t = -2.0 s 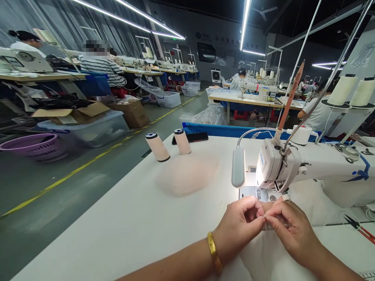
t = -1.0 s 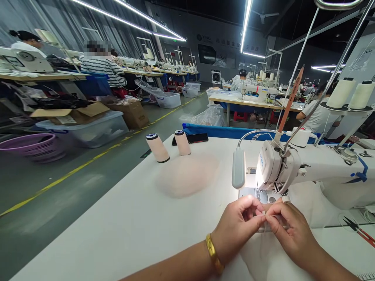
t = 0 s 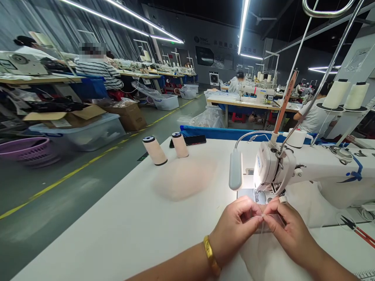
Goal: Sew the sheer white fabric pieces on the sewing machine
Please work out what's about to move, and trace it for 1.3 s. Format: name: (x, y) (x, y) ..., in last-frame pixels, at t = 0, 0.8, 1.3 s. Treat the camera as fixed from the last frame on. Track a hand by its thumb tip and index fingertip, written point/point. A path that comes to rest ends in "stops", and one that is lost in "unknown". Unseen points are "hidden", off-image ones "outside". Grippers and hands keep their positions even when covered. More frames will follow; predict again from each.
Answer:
left hand: (263, 218)/(259, 223) (271, 223)/(261, 220) (268, 220)/(260, 220)

